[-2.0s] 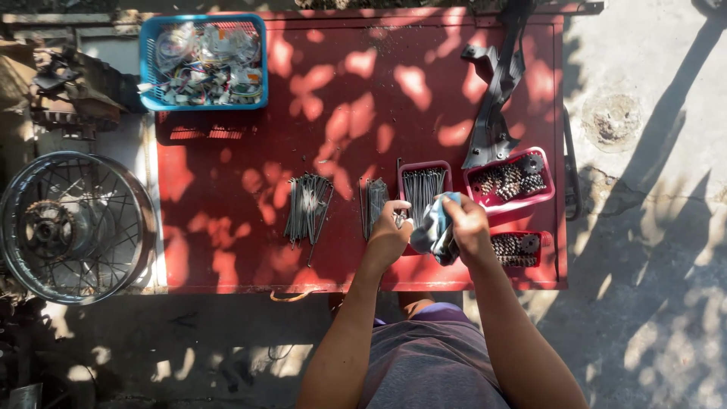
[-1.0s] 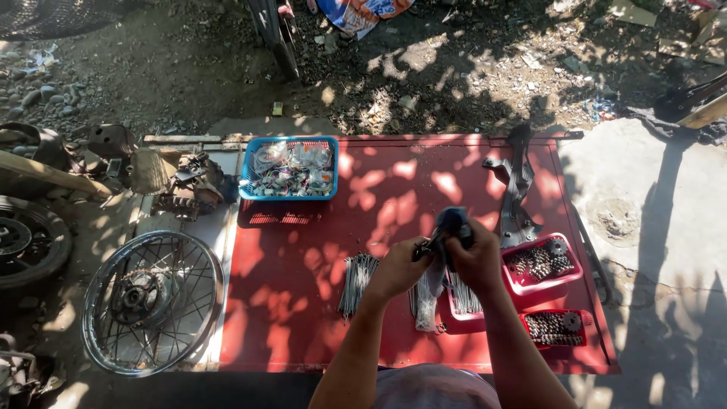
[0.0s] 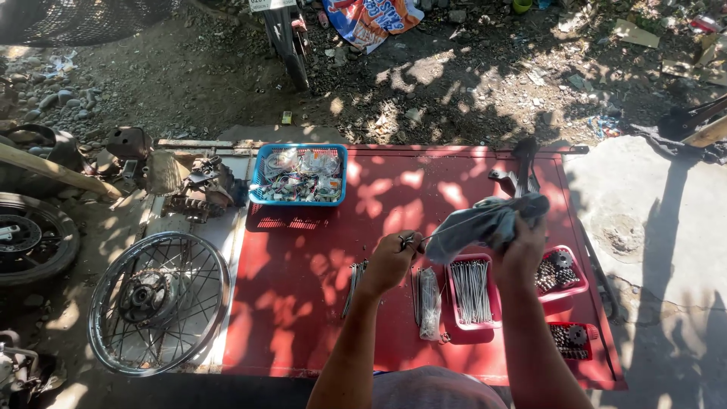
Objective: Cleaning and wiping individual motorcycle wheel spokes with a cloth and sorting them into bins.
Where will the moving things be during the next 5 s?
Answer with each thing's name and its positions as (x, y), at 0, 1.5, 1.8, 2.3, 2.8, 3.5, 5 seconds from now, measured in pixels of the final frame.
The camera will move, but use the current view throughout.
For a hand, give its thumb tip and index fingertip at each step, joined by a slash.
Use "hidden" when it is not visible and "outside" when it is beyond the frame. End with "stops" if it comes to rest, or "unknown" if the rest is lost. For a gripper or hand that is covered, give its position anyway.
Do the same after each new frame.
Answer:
blue-grey cloth: (483, 224) (471, 217) (486, 247) (471, 226) (471, 212) (439, 231) (432, 233)
small bunch of metal spokes: (407, 241) (408, 262) (402, 257) (403, 251) (409, 251) (409, 250) (418, 265)
single metal spoke: (432, 236) (456, 243) (454, 240) (447, 234) (447, 235) hidden (442, 248)
left hand: (418, 235)/(423, 256) (409, 266)/(416, 281) (404, 261)/(415, 271) (407, 252)/(421, 259) (412, 255)/(422, 263) (418, 240)/(433, 250) (434, 268)/(439, 271)
right hand: (512, 214)/(525, 201) (501, 203)/(500, 214) (513, 209)/(498, 217) (474, 224)/(492, 211) (516, 188)/(505, 189) (465, 218)/(445, 222) (464, 218)/(458, 226)

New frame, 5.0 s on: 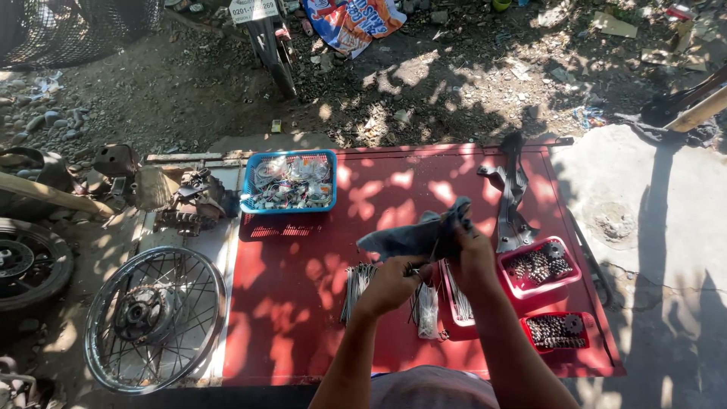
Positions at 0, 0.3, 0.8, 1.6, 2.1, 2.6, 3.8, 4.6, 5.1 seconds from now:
blue-grey cloth: (423, 235) (444, 232) (487, 235) (487, 325) (488, 306) (485, 249) (428, 219) (455, 215) (441, 218)
small bunch of metal spokes: (411, 268) (408, 264) (410, 264) (457, 291) (449, 298) (443, 270) (407, 239) (432, 238) (421, 239)
single metal spoke: (434, 250) (432, 255) (446, 249) (481, 278) hidden hidden hidden hidden hidden
left hand: (427, 270)/(432, 273) (425, 260)/(430, 275) (427, 258)/(431, 274) (470, 280)/(472, 299) (461, 294)/(460, 293) (453, 270)/(448, 252) (421, 237)/(415, 256) (439, 236)/(432, 253) (427, 240)/(424, 254)
right hand: (453, 219)/(448, 227) (439, 225)/(443, 229) (502, 217)/(505, 234) (477, 303)/(486, 310) (481, 282)/(489, 289) (504, 225)/(491, 230) (443, 215)/(436, 207) (467, 208)/(453, 199) (458, 211)/(443, 216)

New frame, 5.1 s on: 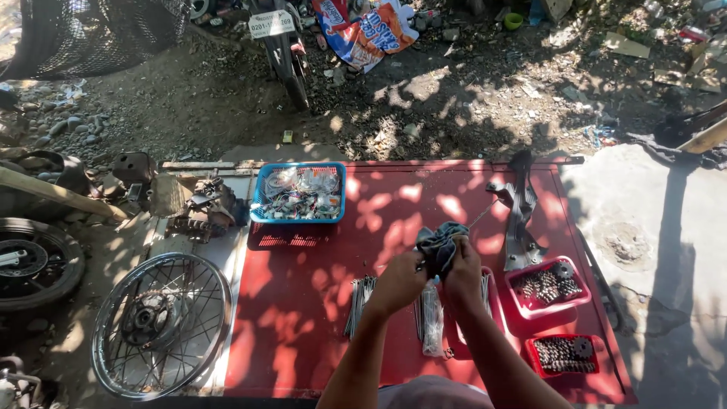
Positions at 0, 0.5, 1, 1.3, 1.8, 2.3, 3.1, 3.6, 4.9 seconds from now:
blue-grey cloth: (440, 245) (452, 245) (460, 239) (434, 251) (408, 291) (418, 287) (467, 249) (485, 281) (483, 277)
small bunch of metal spokes: (419, 266) (408, 268) (397, 268) (412, 269) (375, 256) (342, 253) (405, 274) (394, 268) (457, 281)
single metal spoke: (468, 225) (444, 253) (440, 254) (461, 228) (399, 260) (361, 243) (451, 258) (449, 250) (501, 239)
left hand: (425, 267)/(422, 282) (416, 269)/(422, 282) (405, 268)/(412, 285) (429, 270)/(418, 285) (395, 242)/(406, 255) (355, 234)/(370, 243) (427, 267)/(420, 296) (414, 259)/(414, 280) (469, 265)/(476, 279)
right hand: (457, 239)/(442, 244) (477, 225)/(467, 240) (505, 223)/(484, 218) (451, 244)/(437, 250) (414, 270)/(407, 286) (419, 276)/(413, 287) (473, 224)/(466, 243) (513, 239)/(494, 243) (477, 260)/(476, 252)

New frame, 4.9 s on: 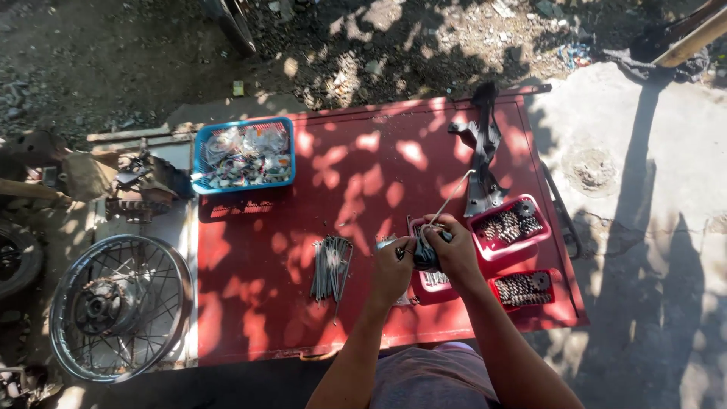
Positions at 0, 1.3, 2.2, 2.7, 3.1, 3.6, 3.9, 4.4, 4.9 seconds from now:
blue-grey cloth: (426, 247) (448, 219) (372, 242) (381, 220) (361, 243) (402, 228) (392, 223) (389, 241) (406, 236)
small bunch of metal spokes: (400, 252) (410, 244) (353, 243) (344, 234) (341, 246) (343, 248) (334, 260) (335, 261) (332, 242)
single metal spoke: hidden hidden hidden hidden hidden (377, 234) (361, 243) (366, 245) (373, 234)
left hand: (411, 236)/(420, 248) (420, 252)/(415, 224) (369, 251)/(355, 202) (361, 239)/(367, 218) (360, 248)/(349, 198) (360, 243)/(367, 261) (357, 254)/(343, 284) (356, 256)/(345, 288) (330, 224)/(351, 240)
right hand: (420, 229)/(420, 219) (444, 215)/(447, 213) (364, 254)/(374, 246) (374, 223)/(383, 213) (357, 243)/(357, 224) (410, 210)/(425, 207) (401, 218)/(402, 209) (394, 224)/(390, 227) (427, 206)/(425, 217)

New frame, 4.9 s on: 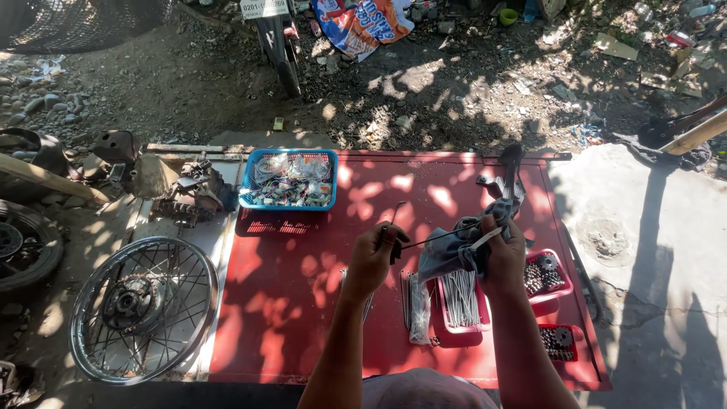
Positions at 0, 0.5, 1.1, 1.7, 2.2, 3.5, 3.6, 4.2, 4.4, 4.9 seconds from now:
blue-grey cloth: (466, 242) (475, 238) (468, 239) (480, 228) (457, 235) (485, 228) (482, 229) (472, 222) (487, 229) (475, 216)
small bunch of metal spokes: (393, 244) (369, 229) (372, 234) (393, 240) (395, 244) (395, 253) (394, 254) (417, 248) (428, 256) (417, 260)
single metal spoke: (434, 239) (435, 234) (429, 234) (430, 221) (437, 226) (459, 234) (456, 235) (456, 240) stops
left hand: (394, 227)/(410, 244) (398, 228)/(377, 233) (394, 227)/(376, 245) (415, 235)/(417, 250) (415, 242)/(414, 257) (414, 249)/(409, 270) (415, 249)/(406, 273) (436, 241)/(432, 266) (443, 253)/(442, 269) (431, 253)/(429, 277)
right hand: (488, 215)/(484, 225) (501, 208)/(494, 219) (487, 210)/(486, 222) (530, 208)/(521, 211) (458, 212)/(456, 212) (529, 206)/(509, 226) (530, 204)/(512, 225) (519, 204)/(509, 217) (520, 225)/(499, 220) (507, 211)/(496, 203)

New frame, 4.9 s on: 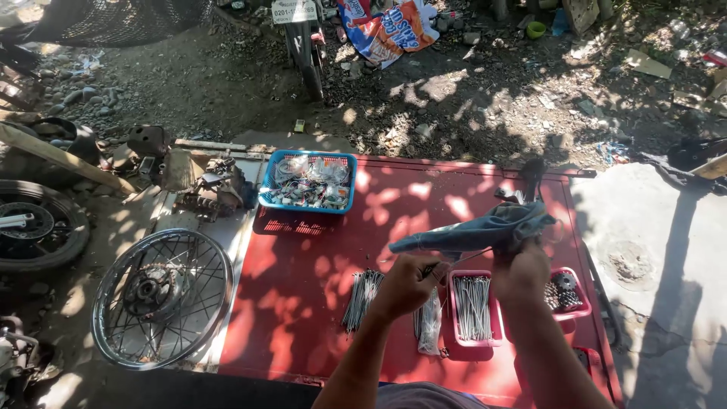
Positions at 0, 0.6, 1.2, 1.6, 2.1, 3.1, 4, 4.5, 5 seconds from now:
blue-grey cloth: (488, 231) (452, 234) (466, 241) (412, 285) (387, 299) (419, 311) (510, 343) (505, 324) (486, 254)
small bunch of metal spokes: (426, 270) (426, 262) (393, 266) (359, 252) (354, 245) (387, 251) (475, 311) (457, 304) (445, 265)
single metal spoke: (471, 256) (449, 257) (427, 259) (395, 248) (363, 235) (399, 238) (484, 286) hidden hidden
left hand: (441, 265)/(437, 289) (430, 265)/(432, 273) (399, 261)/(403, 279) (384, 241)/(382, 270) (375, 242)/(370, 253) (403, 239)/(412, 244) (496, 308)/(489, 305) (473, 304)/(470, 296) (455, 271)/(446, 236)
right hand: (523, 228)/(511, 220) (456, 261)/(462, 242) (486, 246)/(474, 241) (427, 261)/(415, 267) (391, 290)/(383, 295) (428, 279)/(430, 313) (498, 328)/(500, 327) (501, 304)/(501, 297) (503, 232)/(495, 233)

